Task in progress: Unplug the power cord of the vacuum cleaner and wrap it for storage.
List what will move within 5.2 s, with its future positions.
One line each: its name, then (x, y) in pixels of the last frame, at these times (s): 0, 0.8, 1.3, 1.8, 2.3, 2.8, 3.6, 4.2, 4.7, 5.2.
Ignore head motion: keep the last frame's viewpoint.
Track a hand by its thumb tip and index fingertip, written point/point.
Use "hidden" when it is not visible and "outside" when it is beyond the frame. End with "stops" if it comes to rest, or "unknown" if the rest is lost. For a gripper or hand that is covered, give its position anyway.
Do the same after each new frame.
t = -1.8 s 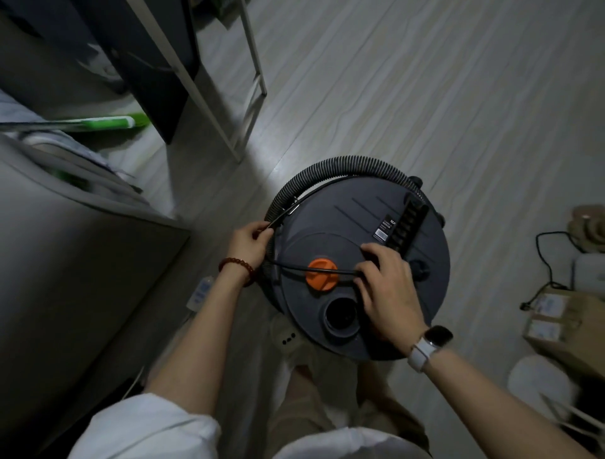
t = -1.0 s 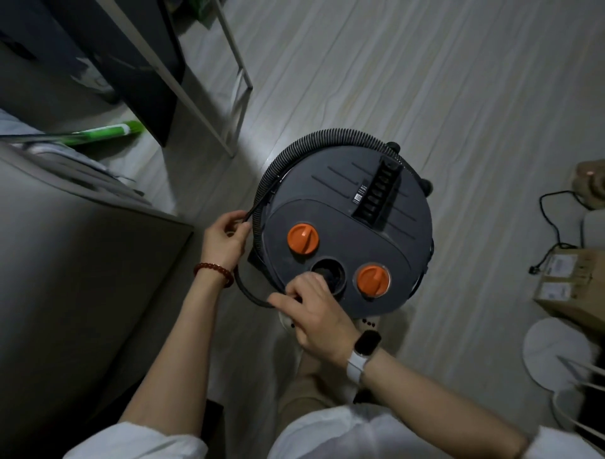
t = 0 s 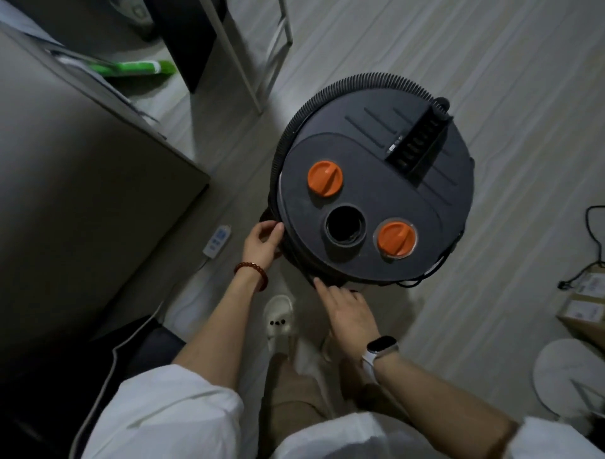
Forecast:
black vacuum power cord: (295, 260) (301, 257) (309, 254) (291, 234) (289, 225) (283, 227) (287, 254) (288, 246) (283, 245) (267, 235)
left hand: (279, 223)/(276, 223) (278, 228)/(279, 228) (294, 235)/(297, 234) (291, 238)/(287, 227) (287, 231)/(290, 224) (275, 224)/(275, 221) (282, 232)/(278, 237) (278, 242)/(287, 234) (274, 243)/(270, 241) (258, 245)/(251, 239)
right hand: (334, 313)/(319, 289) (307, 299)/(303, 265) (310, 304)/(307, 276) (317, 311)/(318, 277) (333, 247)/(340, 212) (330, 236)/(342, 204) (330, 239)/(341, 206) (329, 239)/(339, 207) (328, 239)/(338, 207) (326, 244)/(335, 211)

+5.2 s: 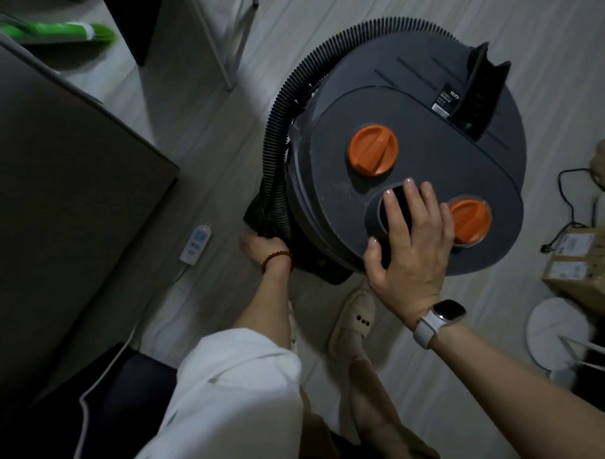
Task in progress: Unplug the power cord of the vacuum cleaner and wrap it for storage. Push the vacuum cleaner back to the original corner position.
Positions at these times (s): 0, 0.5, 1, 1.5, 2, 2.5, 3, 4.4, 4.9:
gray canister vacuum cleaner with orange knobs: (402, 151) (402, 151) (401, 162) (416, 150) (576, 116) (587, 77) outside outside outside
black vacuum power cord: (265, 230) (499, 204) stops
left hand: (263, 243)/(251, 237) (280, 239)/(260, 228) (449, 129)/(397, 81) (473, 142)/(444, 93) outside outside outside outside outside
right hand: (375, 233)/(393, 187) (374, 237)/(388, 189) (515, 109)/(503, 66) (511, 104)/(490, 79) outside outside outside outside outside

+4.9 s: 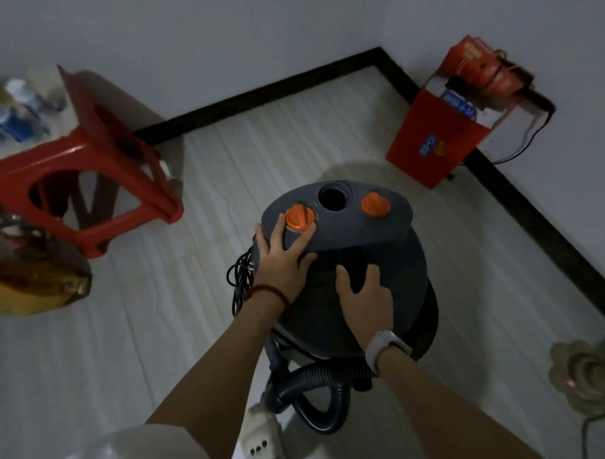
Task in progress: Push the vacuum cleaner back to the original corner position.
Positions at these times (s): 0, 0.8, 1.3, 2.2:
gray canister vacuum cleaner with orange knobs: (340, 274) (304, 60) outside outside
left hand: (312, 250)/(312, 218) (283, 45)/(289, 20) outside outside
right hand: (339, 265)/(357, 271) (297, 46)/(304, 66) outside outside

